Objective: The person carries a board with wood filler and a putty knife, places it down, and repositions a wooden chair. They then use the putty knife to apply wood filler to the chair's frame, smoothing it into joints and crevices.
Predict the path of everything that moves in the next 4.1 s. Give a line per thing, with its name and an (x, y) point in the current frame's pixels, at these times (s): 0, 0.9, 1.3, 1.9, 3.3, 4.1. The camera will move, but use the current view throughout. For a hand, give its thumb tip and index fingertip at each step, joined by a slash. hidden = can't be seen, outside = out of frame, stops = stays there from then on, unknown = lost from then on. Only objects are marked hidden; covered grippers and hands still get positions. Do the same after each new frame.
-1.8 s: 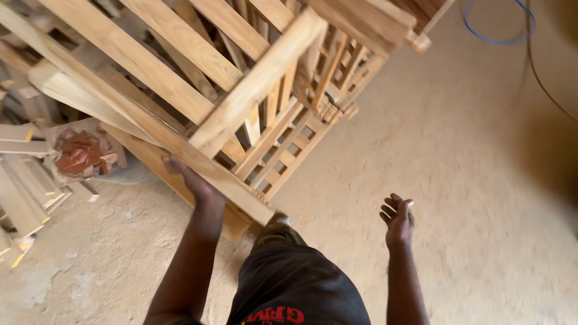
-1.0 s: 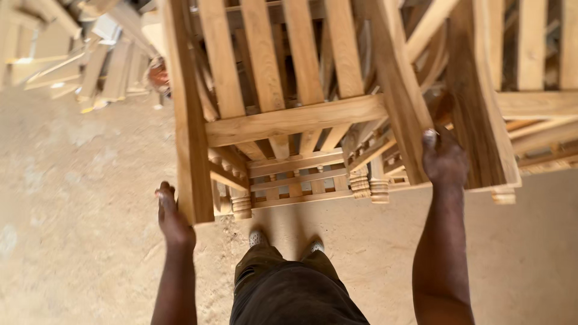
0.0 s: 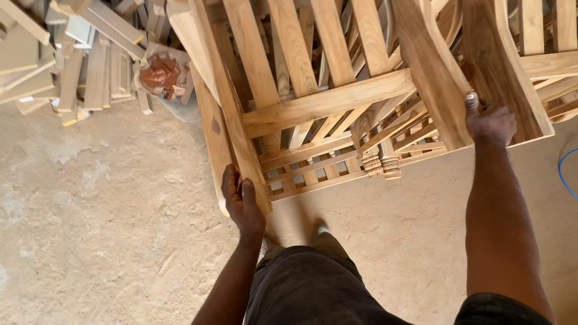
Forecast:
slatted wooden armchair: (321, 92) (311, 110) (313, 136) (332, 153) (333, 124) (357, 197)
left hand: (245, 182)/(231, 166) (225, 169)/(242, 170) (233, 213)/(240, 229) (219, 251)/(259, 254) (196, 127)/(234, 130) (229, 283)/(254, 260)
right hand: (464, 95)/(482, 103) (449, 100)/(423, 119) (471, 148)/(436, 163) (471, 194)/(451, 207) (438, 86)/(423, 104) (514, 189)/(485, 190)

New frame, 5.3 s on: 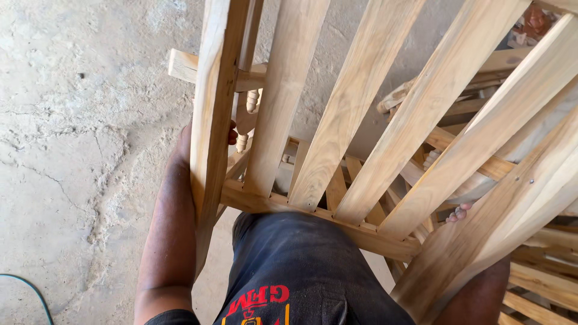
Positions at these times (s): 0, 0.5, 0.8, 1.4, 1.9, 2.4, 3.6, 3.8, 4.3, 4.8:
slatted wooden armchair: (348, 153) (345, 78) (328, 51) outside outside outside outside outside outside outside
left hand: (214, 119)/(229, 121) (196, 50)/(218, 61) (185, 29)/(206, 41) outside outside outside outside outside outside outside
right hand: (515, 232)/(482, 213) (481, 96)/(456, 100) (469, 70)/(444, 81) (441, 19)/(413, 29) outside outside (407, 30)/(393, 27) (406, 39)/(387, 40) (417, 43)/(409, 45) (392, 61)/(370, 75)

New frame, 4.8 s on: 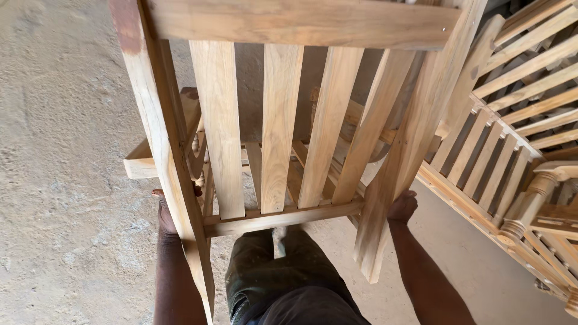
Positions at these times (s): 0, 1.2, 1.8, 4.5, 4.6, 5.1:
slatted wooden armchair: (294, 149) (316, 269) outside hidden (287, 314) (287, 314)
left hand: (152, 187)/(193, 179) outside outside outside outside (44, 194)/(45, 189)
right hand: (416, 183)/(399, 199) (555, 283)/(511, 239) outside unknown

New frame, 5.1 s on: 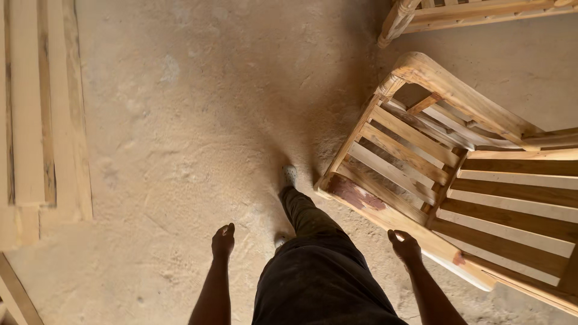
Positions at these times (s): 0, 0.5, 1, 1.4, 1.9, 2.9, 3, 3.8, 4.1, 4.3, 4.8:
left hand: (234, 218)/(228, 221) (205, 128)/(196, 137) outside/(218, 5) outside outside outside outside outside outside outside outside
right hand: (385, 226)/(393, 228) (345, 121)/(348, 125) (335, 60)/(333, 70) (364, 11)/(361, 20) outside outside outside outside outside outside outside

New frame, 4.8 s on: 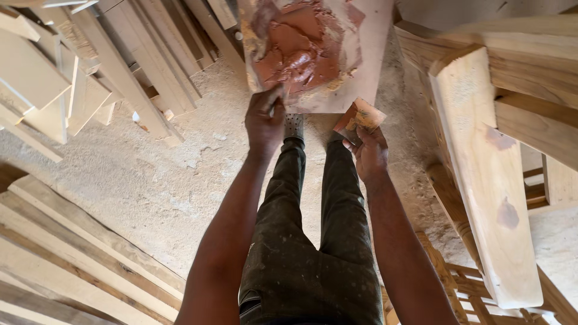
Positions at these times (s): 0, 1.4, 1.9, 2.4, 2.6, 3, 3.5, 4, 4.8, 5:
wide tan filler-coated scraper: (359, 121) (349, 154) hidden outside outside outside outside outside outside outside
dark metal putty knife: (276, 97) (264, 171) hidden outside outside outside outside outside outside outside
left hand: (283, 98)/(281, 83) (252, 165)/(270, 135) outside outside outside outside outside outside outside outside
right hand: (360, 128)/(360, 117) (363, 150)/(357, 130) outside outside outside outside outside outside outside outside

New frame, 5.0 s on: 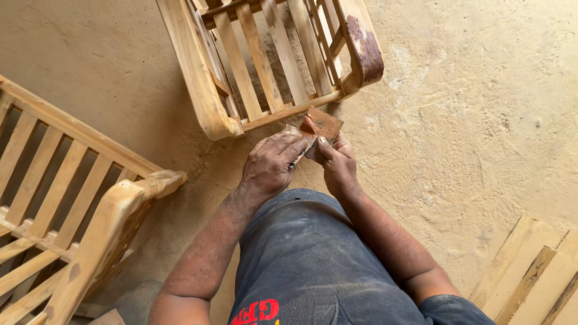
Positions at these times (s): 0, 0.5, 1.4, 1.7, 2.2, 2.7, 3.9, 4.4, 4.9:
wide tan filler-coated scraper: (321, 128) (357, 59) (388, 31) (382, 32) (380, 34) (379, 34) (381, 28) (382, 30) (381, 34)
dark metal putty knife: (302, 144) (262, 104) (357, 36) (348, 39) (349, 44) (339, 21) (341, 26) (346, 45) (284, 95)
left hand: (300, 158)/(306, 142) (257, 109)/(263, 95) (353, 42)/(359, 32) (349, 47)/(352, 45) (351, 57)/(352, 54) (343, 35)/(343, 35) (344, 39)/(345, 38) (362, 58)/(360, 59) (282, 92)/(283, 91)
right hand: (322, 137)/(319, 124) (359, 67)/(358, 61) (394, 22)/(408, 27) (388, 26)/(397, 33) (385, 30)/(388, 35) (383, 31)/(386, 36) (387, 22)/(395, 27) (390, 19)/(395, 23) (386, 23)/(398, 20)

